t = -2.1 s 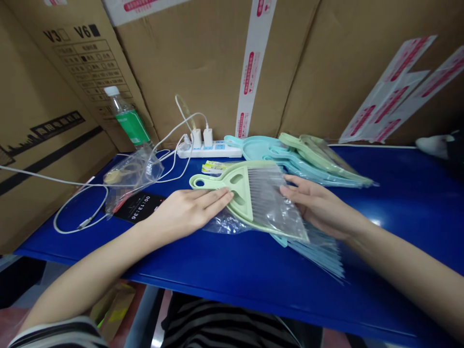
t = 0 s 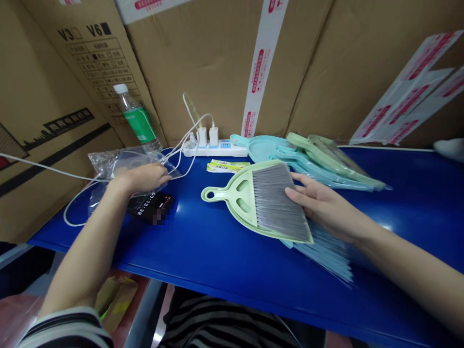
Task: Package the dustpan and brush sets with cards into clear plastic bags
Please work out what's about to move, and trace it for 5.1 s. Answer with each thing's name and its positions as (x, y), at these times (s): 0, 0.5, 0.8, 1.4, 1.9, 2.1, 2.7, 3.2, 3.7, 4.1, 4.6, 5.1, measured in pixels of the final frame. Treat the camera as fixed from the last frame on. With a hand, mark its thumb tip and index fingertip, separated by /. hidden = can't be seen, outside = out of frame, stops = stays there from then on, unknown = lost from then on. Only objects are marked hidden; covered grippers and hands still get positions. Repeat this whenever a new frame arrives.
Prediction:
green hand brush with gray bristles: (261, 200) (260, 197) (257, 201) (262, 202) (263, 204) (265, 203) (267, 203) (275, 208) (301, 199) (299, 205) (298, 214) (298, 214)
green dustpan: (252, 203) (254, 200) (251, 204) (255, 206) (256, 207) (258, 207) (259, 194) (260, 183) (232, 153) (229, 154) (247, 155) (274, 153)
clear plastic bag: (116, 174) (132, 176) stops
left hand: (172, 176)/(165, 184) (194, 180)/(191, 176) (215, 203)/(217, 190) (220, 210)/(220, 195) (221, 208)/(217, 199) (223, 209)/(219, 198) (236, 217)/(229, 203) (229, 210)/(223, 198) (192, 166)/(189, 155) (190, 165)/(188, 157) (201, 157)/(201, 150) (224, 145)/(225, 141)
right hand: (274, 192)/(271, 174) (279, 185)/(269, 173) (276, 193)/(264, 176) (274, 193)/(274, 168) (286, 189)/(272, 169) (290, 182)/(278, 158) (257, 237)/(269, 239) (264, 229)/(270, 234) (283, 209)/(284, 208) (268, 222)/(277, 214) (308, 176)/(298, 166) (314, 171)/(296, 167)

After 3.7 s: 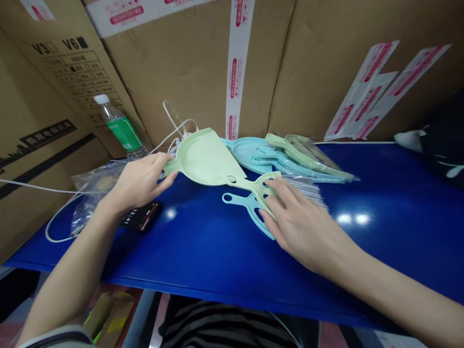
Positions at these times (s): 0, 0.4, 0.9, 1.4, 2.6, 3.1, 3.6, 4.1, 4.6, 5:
green hand brush with gray bristles: (279, 196) (280, 201) (298, 238) stops
green dustpan: (205, 159) (204, 160) (223, 159) (248, 155) (261, 151) (253, 152) stops
green hand brush with gray bristles: (304, 152) (304, 152) (304, 152) (304, 152) (304, 152) (319, 142) (316, 143) (297, 149) (256, 173) (232, 193)
green dustpan: (297, 155) (297, 155) (297, 155) (297, 155) (297, 155) (319, 141) (317, 143) (301, 151) (260, 182) (229, 200)
clear plastic bag: (314, 155) (314, 155) (314, 155) (314, 155) (314, 155) (325, 143) (322, 143) (312, 154) (257, 186) (235, 202)
yellow and white label card: hidden hidden hidden (338, 148) (338, 148) (333, 148) (329, 147) (324, 147) (271, 167) (244, 188)
left hand: (175, 172)/(173, 162) (174, 171)/(172, 163) (185, 162)/(186, 155) (206, 149)/(208, 146) (233, 139)/(240, 136) (221, 145)/(236, 135) (242, 148)/(258, 135) (264, 159)/(272, 145) (225, 176)/(238, 168) (190, 191)/(212, 183)
right hand: (261, 207)/(264, 206) (251, 221)/(260, 212) (285, 174)/(276, 165) (291, 168)/(276, 166) (291, 170)/(273, 155) (301, 154)/(296, 144) (319, 161)/(299, 158) (288, 173)/(273, 176) (259, 215)/(240, 193) (258, 216)/(245, 201)

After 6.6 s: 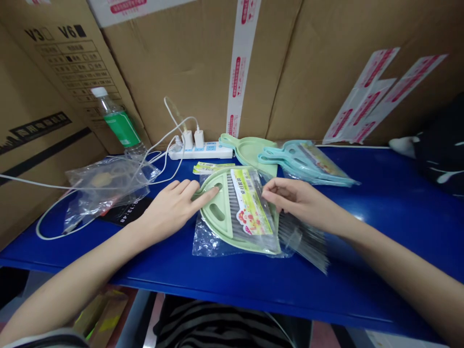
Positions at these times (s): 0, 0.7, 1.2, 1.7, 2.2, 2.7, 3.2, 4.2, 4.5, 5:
green hand brush with gray bristles: (233, 206) (234, 208) (235, 208) (236, 207) (237, 211) (240, 227) (241, 225) (238, 208) stops
green dustpan: (231, 212) (231, 213) (232, 214) (233, 213) (234, 217) (236, 233) (237, 231) (234, 213) stops
clear plastic bag: (238, 215) (238, 215) (240, 216) (241, 216) (242, 221) (249, 239) (250, 236) (242, 219) (244, 219) (247, 220)
yellow and white label card: (248, 202) (248, 204) (249, 204) (252, 204) (269, 198) (245, 168) (218, 171) (207, 169) stops
left hand: (191, 196)/(215, 189) (193, 196)/(215, 191) (193, 197)/(215, 192) (192, 197)/(215, 192) (192, 199)/(216, 193) (198, 211)/(222, 205) (201, 211)/(221, 205) (191, 196)/(214, 189) stops
right hand: (260, 193)/(265, 201) (261, 197)/(273, 209) (260, 197)/(273, 207) (257, 198)/(242, 187) (268, 189)/(258, 186) (257, 153)/(252, 146) (227, 163)/(214, 160) (257, 189)/(255, 172) (255, 185)/(253, 167) (252, 192)/(251, 168)

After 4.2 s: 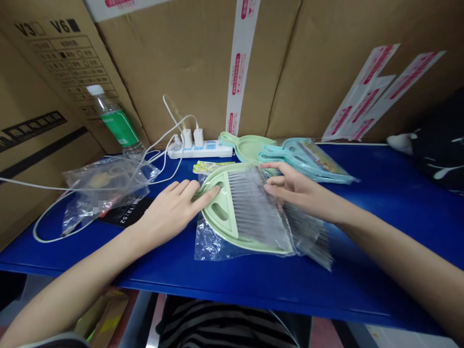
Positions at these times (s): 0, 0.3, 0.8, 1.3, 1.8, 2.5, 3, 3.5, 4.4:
green hand brush with gray bristles: (241, 207) (240, 205) (243, 205) (245, 203) (250, 202) (244, 203) (248, 196) (261, 187) (250, 187)
green dustpan: (236, 213) (236, 211) (238, 211) (240, 209) (244, 208) (239, 208) (242, 202) (254, 193) (244, 193)
clear plastic bag: (245, 218) (246, 218) (249, 219) (251, 219) (253, 222) (244, 224) (235, 219) (218, 206) (121, 174)
left hand: (192, 196)/(216, 188) (192, 196)/(216, 189) (194, 198)/(216, 190) (195, 197)/(216, 188) (201, 198)/(212, 189) (209, 211)/(216, 194) (201, 198)/(219, 189) (192, 195)/(212, 189) (98, 175)/(106, 178)
right hand: (259, 188)/(256, 171) (257, 184)/(253, 165) (254, 191)/(252, 167) (260, 188)/(256, 158) (264, 185)/(260, 156) (261, 183)/(255, 159) (266, 180)/(262, 153) (275, 169)/(270, 149) (270, 173)/(269, 146)

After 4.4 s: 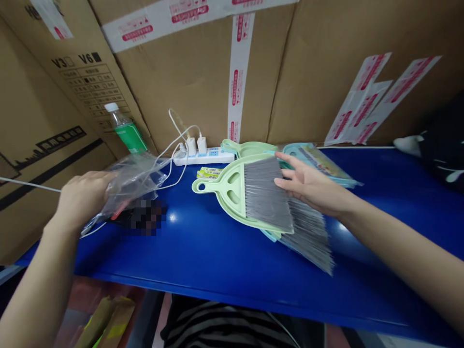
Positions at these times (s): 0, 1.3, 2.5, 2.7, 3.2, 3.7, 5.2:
green hand brush with gray bristles: (250, 191) (245, 203) (254, 201) (252, 203) (252, 205) (254, 206) (263, 184)
green dustpan: (244, 197) (240, 208) (248, 207) (247, 208) (245, 200) (245, 189) (227, 164)
left hand: (112, 181)/(119, 184) (204, 204)/(215, 184) (215, 211)/(226, 182) (217, 211)/(227, 183) (217, 210)/(227, 182) (223, 217)/(233, 185) (205, 187)/(204, 158)
right hand: (267, 178)/(268, 152) (267, 191)/(260, 158) (270, 180)/(258, 157) (260, 192)/(243, 176) (251, 236)/(228, 207) (243, 239)/(251, 236) (269, 202)/(260, 203)

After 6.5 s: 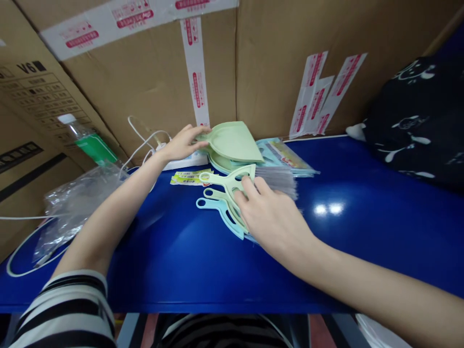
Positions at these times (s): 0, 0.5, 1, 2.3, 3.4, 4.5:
green hand brush with gray bristles: (252, 186) (249, 196) (260, 209) (260, 209) (262, 212) (264, 214)
green dustpan: (233, 142) (208, 153) (213, 155) (232, 158) (229, 155) (229, 155)
bagged blue dustpan and brush set: (281, 157) (281, 157) (281, 157) (281, 157) (271, 158) (231, 158)
left hand: (208, 143)/(212, 133) (183, 148)/(188, 140) (189, 147)/(196, 143) (216, 152)/(220, 151) (226, 209)/(232, 195) (177, 229)/(187, 212)
right hand: (246, 200)/(240, 201) (232, 208)/(243, 213) (255, 165)/(256, 158) (262, 166)/(256, 156) (263, 157)/(265, 153) (245, 173)/(248, 180)

